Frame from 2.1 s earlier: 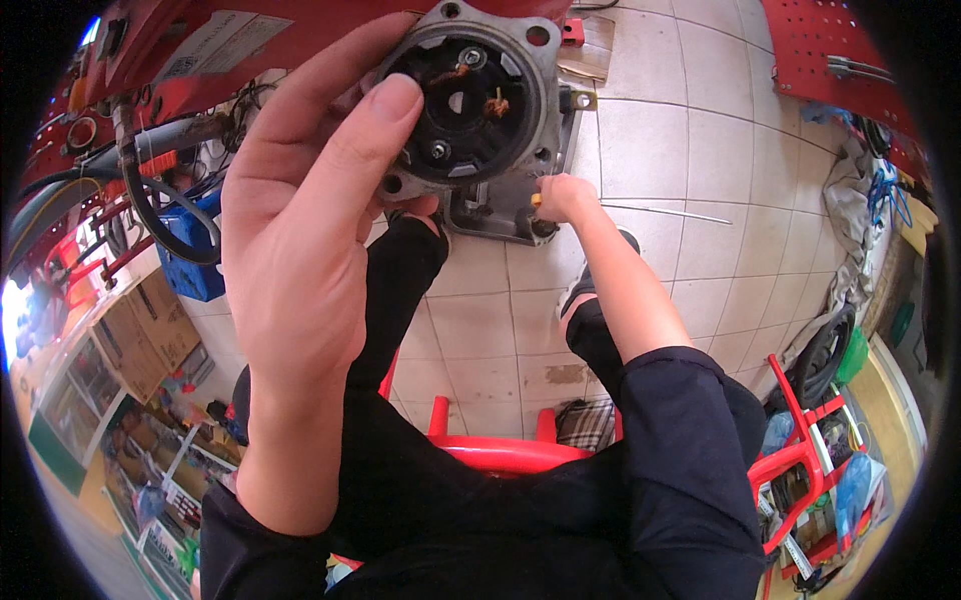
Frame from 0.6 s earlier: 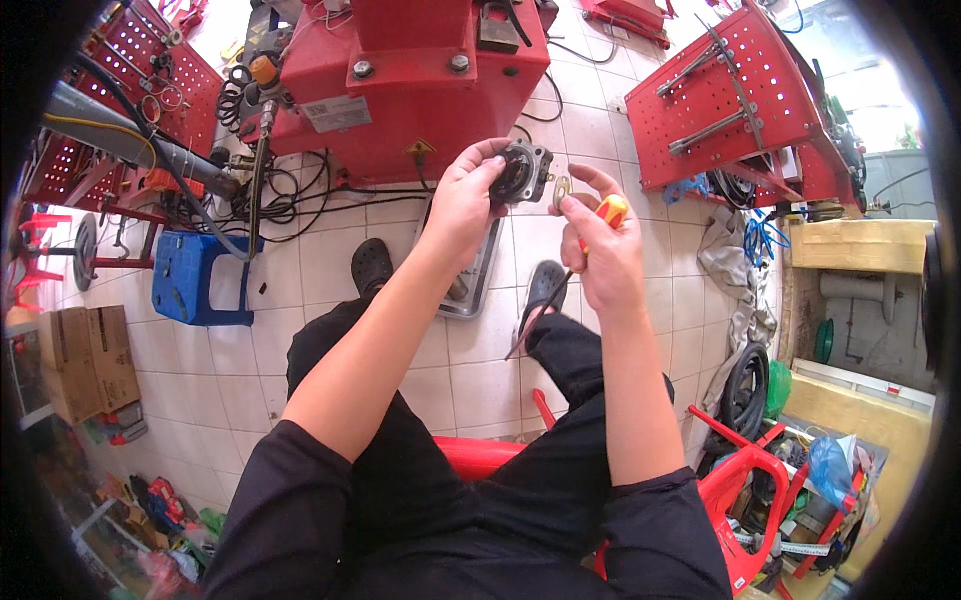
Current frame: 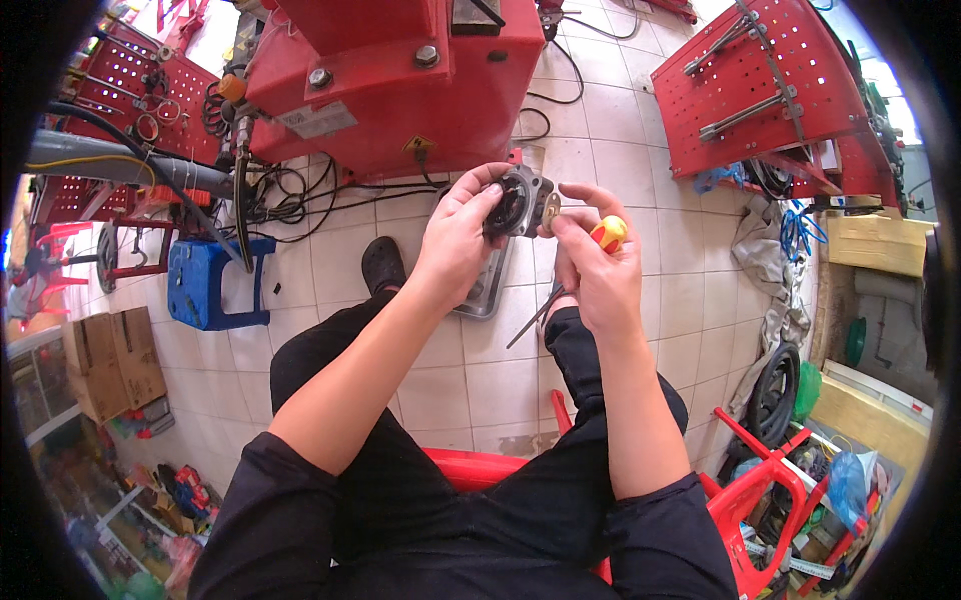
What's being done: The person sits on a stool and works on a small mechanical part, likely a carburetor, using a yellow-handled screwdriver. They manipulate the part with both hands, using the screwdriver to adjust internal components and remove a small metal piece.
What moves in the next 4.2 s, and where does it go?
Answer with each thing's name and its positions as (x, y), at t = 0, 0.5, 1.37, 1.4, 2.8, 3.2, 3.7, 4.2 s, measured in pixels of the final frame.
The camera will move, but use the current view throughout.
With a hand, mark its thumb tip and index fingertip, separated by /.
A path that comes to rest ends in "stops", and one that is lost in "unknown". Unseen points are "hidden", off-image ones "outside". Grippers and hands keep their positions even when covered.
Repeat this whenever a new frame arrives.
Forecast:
gray metal housing with black round center: (521, 202) (516, 211) (518, 217) (518, 217) (516, 206) (502, 196) (510, 202) (513, 208)
yellow and red handled screwdriver: (578, 271) (587, 258) (588, 263) (588, 263) (593, 256) (585, 274) (588, 276) (592, 262)
left hand: (495, 186)/(510, 169) (497, 197)/(511, 180) (498, 201)/(516, 186) (498, 201)/(516, 185) (491, 187)/(505, 169) (478, 180)/(492, 161) (485, 184)/(500, 169) (489, 191)/(503, 175)
right hand: (558, 220)/(560, 191) (540, 240)/(547, 205) (541, 246)/(553, 209) (541, 245)/(553, 209) (552, 233)/(564, 203) (569, 224)/(570, 194) (572, 221)/(571, 208) (551, 237)/(552, 223)

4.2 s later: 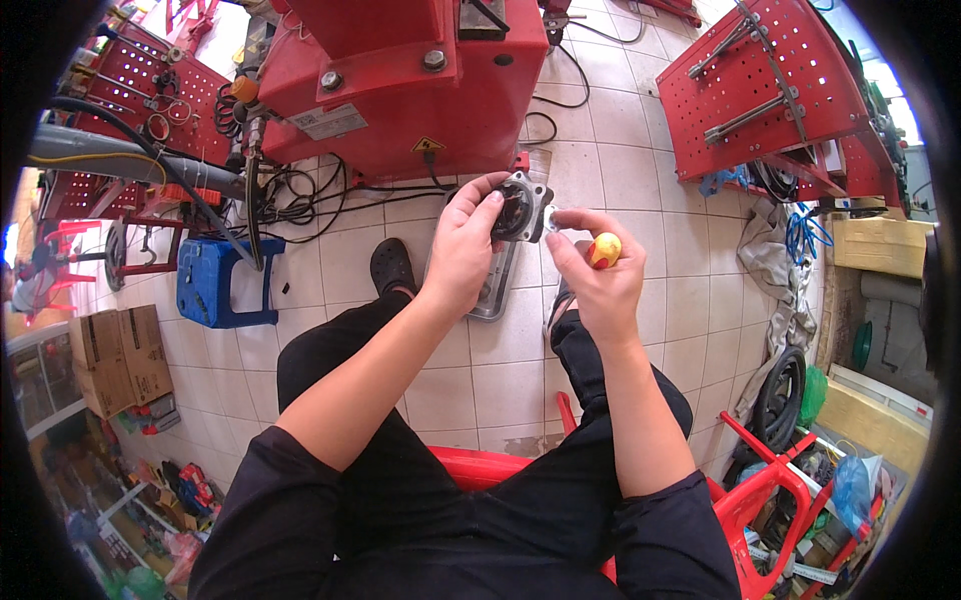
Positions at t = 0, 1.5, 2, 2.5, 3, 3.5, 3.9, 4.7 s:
gray metal housing with black round center: (520, 208) (525, 215) (528, 216) (530, 216) (523, 218) stops
yellow and red handled screwdriver: (596, 261) (589, 264) (594, 269) (598, 268) (587, 269) (574, 277) stops
left hand: (496, 192)/(510, 176) (501, 200)/(515, 183) (498, 203)/(509, 180) (501, 198)/(515, 180) (495, 204)/(506, 184) (496, 217)/(509, 197) (500, 219)/(512, 199) (490, 210)/(508, 190)
right hand: (557, 236)/(557, 223) (552, 242)/(565, 213) (556, 244)/(566, 217) (559, 244)/(567, 218) (548, 246)/(557, 222) (537, 248)/(548, 223) (539, 247)/(547, 224) (550, 241)/(551, 216)

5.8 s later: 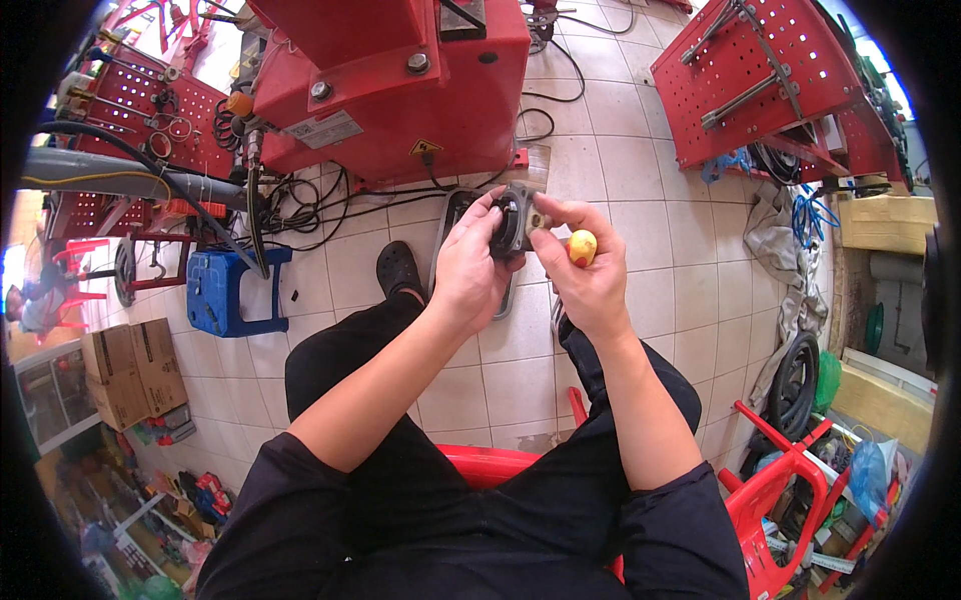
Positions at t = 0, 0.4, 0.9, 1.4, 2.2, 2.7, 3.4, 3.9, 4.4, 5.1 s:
gray metal housing with black round center: (514, 219) (509, 209) (503, 201) (508, 203) (515, 201) (507, 206) (512, 210) (515, 210) (511, 208) (517, 213)
yellow and red handled screwdriver: (580, 253) (579, 254) (585, 263) (580, 261) (584, 265) (579, 260) (580, 260) (581, 261) (598, 265) (586, 279)
small oval brass plate with stem: (536, 219) (548, 218) (563, 204) (547, 209) (551, 214) (542, 217) (540, 211) (542, 216) (578, 200) (556, 211)
left hand: (489, 209)/(509, 192) (481, 196)/(496, 178) (478, 187)/(489, 172) (479, 190)/(489, 170) (483, 195)/(487, 168) (479, 199)/(484, 176) (485, 197)/(498, 178) (488, 200)/(500, 180) (481, 195)/(497, 177) (505, 202)/(511, 180)
right hand: (534, 235)/(538, 203) (538, 235)/(545, 202) (564, 216)/(571, 187) (546, 223)/(548, 199) (550, 228)/(551, 207) (539, 232)/(544, 215) (534, 232)/(543, 213) (535, 238)/(548, 211) (580, 210)/(580, 192) (569, 225)/(571, 197)

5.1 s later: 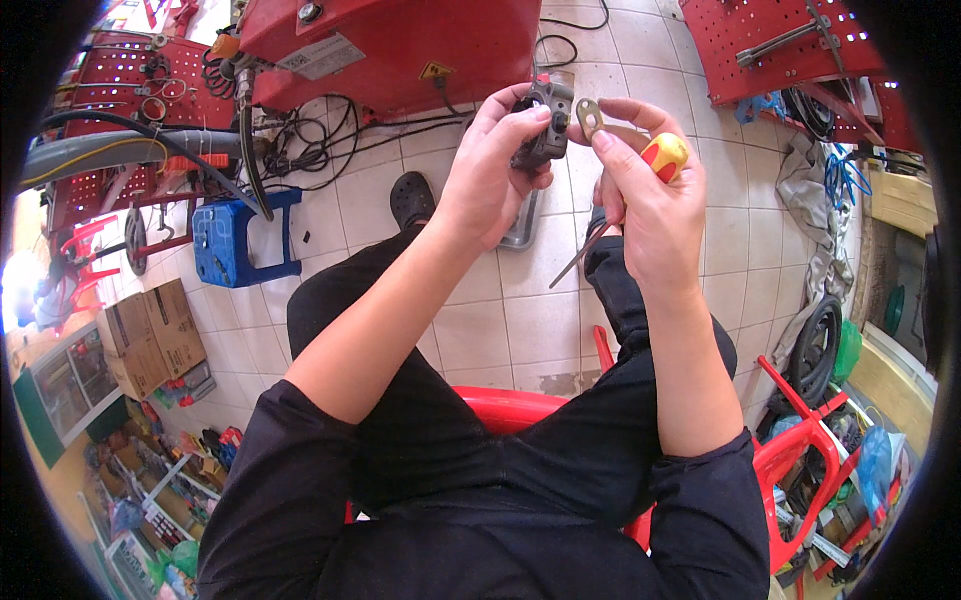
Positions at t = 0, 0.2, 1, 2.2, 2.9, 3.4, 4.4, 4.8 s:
gray metal housing with black round center: (542, 124) (540, 122) (539, 126) (517, 146) (518, 149) (517, 155) (524, 163) (526, 167)
yellow and red handled screwdriver: (626, 199) (622, 199) (637, 187) (623, 192) (621, 197) (615, 203) (596, 201) (606, 186)
small oval brass plate with stem: (590, 118) (587, 116) (591, 114) (552, 146) (554, 150) (552, 155) (550, 140) (546, 141)
left hand: (528, 109)/(534, 89) (534, 111)/(525, 85) (553, 128)/(525, 79) (531, 123)/(531, 130) (534, 122)/(539, 131) (540, 134)/(538, 139) (527, 108)/(530, 121) (524, 119)/(534, 127)
right hand: (607, 135)/(607, 104) (608, 131)/(604, 110) (605, 132)/(604, 108) (566, 174)/(572, 144) (568, 177)/(574, 150) (563, 182)/(573, 154) (557, 168)/(566, 139) (557, 166)/(564, 148)

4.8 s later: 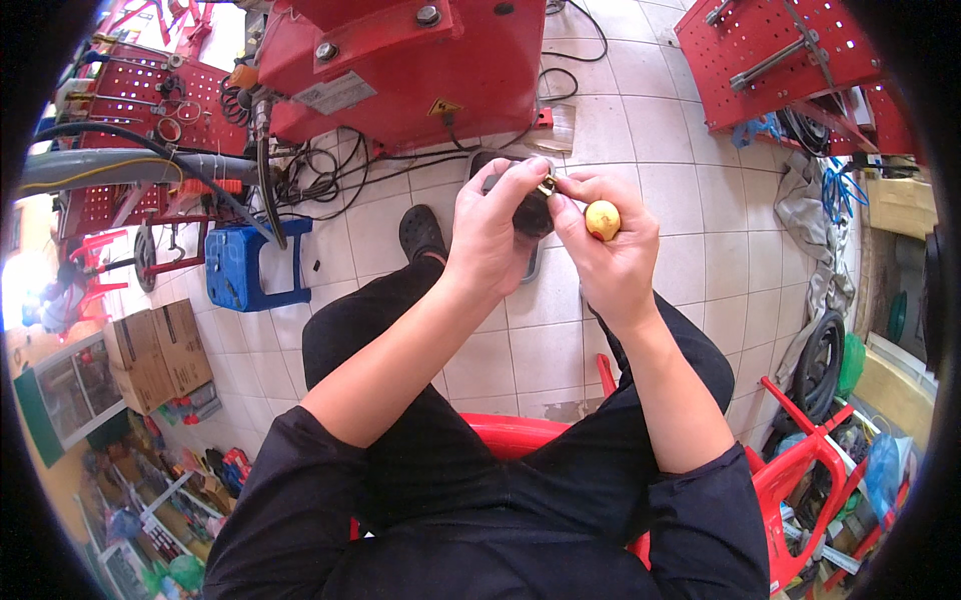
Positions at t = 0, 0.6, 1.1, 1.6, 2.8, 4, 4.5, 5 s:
gray metal housing with black round center: (529, 207) (524, 208) (533, 212) (545, 182) (536, 180) (531, 207) stops
yellow and red handled screwdriver: (602, 223) (576, 246) (596, 249) (638, 207) (634, 218) (638, 257) (618, 248) (619, 254)
small oval brass plate with stem: (547, 183) (538, 184) (547, 190) (580, 158) (580, 163) (574, 210) (566, 204) (556, 212)
left hand: (526, 162)/(536, 169) (516, 158)/(530, 168) (522, 160)/(543, 172) (569, 182)/(550, 138) (561, 184)/(547, 132) (542, 224)/(559, 163) (551, 212)/(551, 168) (547, 188)/(547, 162)
right hand: (557, 206)/(563, 189) (550, 209)/(553, 184) (556, 213)/(564, 188) (599, 172)/(604, 167) (588, 191)/(590, 167) (577, 237)/(578, 186) (570, 234)/(573, 189) (552, 239)/(561, 180)

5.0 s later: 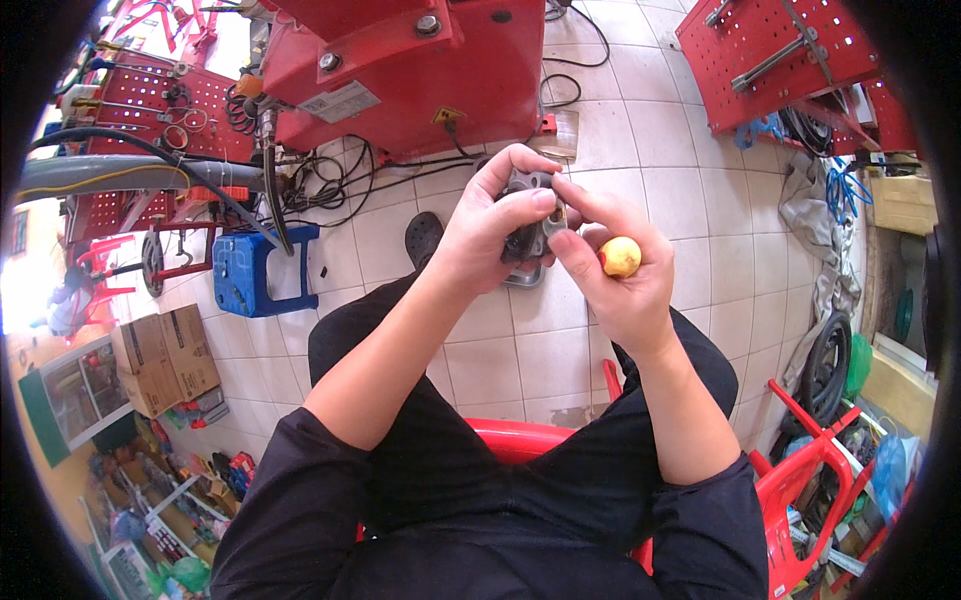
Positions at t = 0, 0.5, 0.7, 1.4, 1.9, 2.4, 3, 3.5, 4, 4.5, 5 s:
gray metal housing with black round center: (529, 217) (542, 233) (538, 232) (527, 225) (525, 224) (522, 225) (530, 230) (521, 225) (525, 230) (518, 213) (531, 232)
yellow and red handled screwdriver: (619, 259) (625, 260) (620, 257) (607, 254) (594, 280) (587, 281) (596, 280) (584, 276) (592, 282) (601, 281) (601, 284)
small oval brass plate with stem: (556, 219) (562, 229) (559, 229) (549, 219) (548, 226) (542, 227) (548, 221) (542, 213) (546, 233) (532, 206) (544, 221)
left hand: (547, 195)/(547, 169) (542, 201)/(565, 182) (536, 201)/(562, 185) (536, 187)/(548, 179) (535, 195)/(533, 177) (523, 192)/(529, 183) (525, 188)/(538, 183) (520, 178)/(528, 181) (525, 195)/(531, 186) (520, 170)/(517, 162) (531, 179)/(538, 178)
right hand: (552, 245)/(561, 188) (560, 254)/(570, 211) (558, 254)/(564, 215) (561, 240)/(564, 206) (556, 230)/(562, 239) (556, 227)/(554, 237) (566, 222)/(565, 228) (557, 221)/(561, 228) (567, 225)/(564, 229) (560, 239)/(561, 210) (534, 281)/(558, 237)

